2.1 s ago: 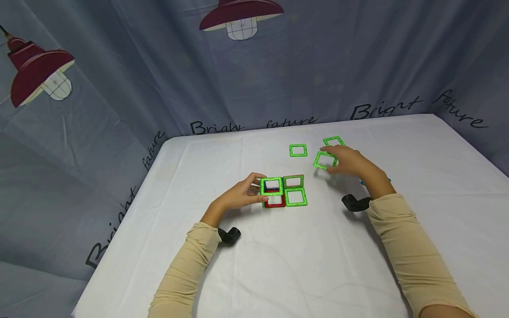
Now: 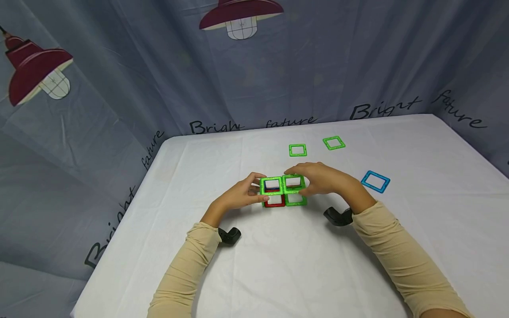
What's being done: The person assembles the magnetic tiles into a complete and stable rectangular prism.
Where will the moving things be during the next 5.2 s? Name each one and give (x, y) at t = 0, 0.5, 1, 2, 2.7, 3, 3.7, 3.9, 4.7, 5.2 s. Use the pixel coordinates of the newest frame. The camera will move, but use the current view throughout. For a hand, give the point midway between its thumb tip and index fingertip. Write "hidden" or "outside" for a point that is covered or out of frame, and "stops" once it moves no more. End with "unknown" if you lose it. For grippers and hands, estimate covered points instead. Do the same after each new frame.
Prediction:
blue square magnetic tile: (375, 182) (375, 182) (375, 182) (375, 182) (375, 182) (374, 184) (370, 182) (360, 179) (327, 181) (318, 185)
right hand: (299, 184) (299, 185) (301, 182) (328, 172) (367, 175) (369, 175) (364, 175) (354, 172) (320, 177) (311, 181)

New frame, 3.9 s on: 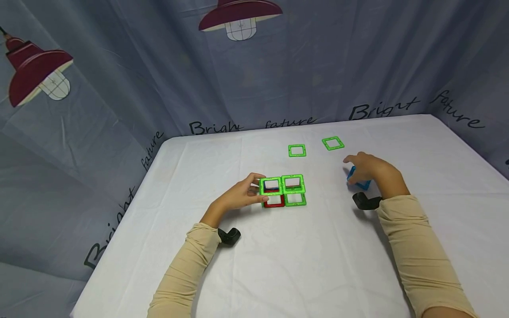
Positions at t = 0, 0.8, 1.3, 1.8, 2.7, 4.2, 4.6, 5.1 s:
blue square magnetic tile: (359, 178) (326, 181) (317, 185) (313, 187) (307, 188) stops
right hand: (353, 172) (320, 177) (310, 181) (307, 183) (305, 183) (307, 183) (308, 184) (314, 183)

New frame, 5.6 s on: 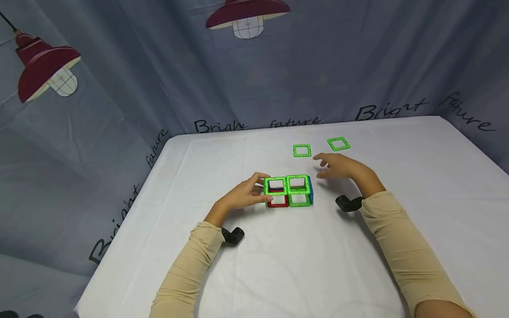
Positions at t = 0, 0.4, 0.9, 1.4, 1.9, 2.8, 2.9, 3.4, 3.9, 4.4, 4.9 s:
green square magnetic tile: (302, 150) (302, 150) (301, 150) (301, 151) (305, 162) (309, 165) (305, 165) (282, 186) (277, 204) stops
left hand: (277, 189) (278, 188) (277, 188) (277, 188) (278, 188) (278, 188) (278, 187) (275, 179) stops
right hand: (321, 167) (312, 153) (309, 148) (309, 151) (311, 160) (316, 165) (313, 166) (292, 186) (287, 208) stops

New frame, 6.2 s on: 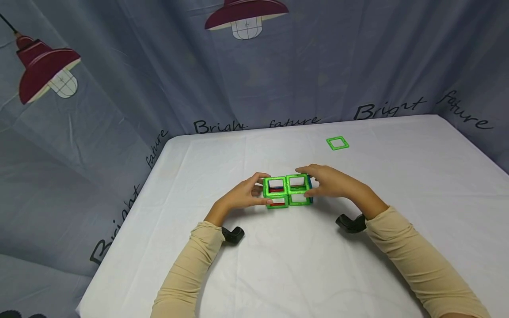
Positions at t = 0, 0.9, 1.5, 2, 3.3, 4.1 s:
green square magnetic tile: (337, 143) (337, 143) (337, 143) (335, 144) (335, 169) (325, 174)
right hand: (307, 183) (309, 185) (320, 153) (339, 140) (341, 170) (334, 169)

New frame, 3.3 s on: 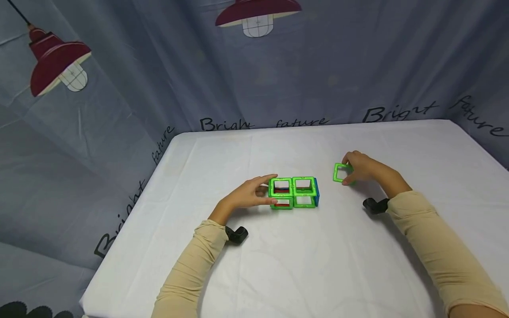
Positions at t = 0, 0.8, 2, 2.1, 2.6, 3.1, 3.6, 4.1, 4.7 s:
green square magnetic tile: (343, 172) (334, 177) (305, 203) stops
right hand: (348, 173) (343, 173) (315, 201) (314, 202) (313, 203) (314, 201) (315, 200) (313, 187) (317, 187)

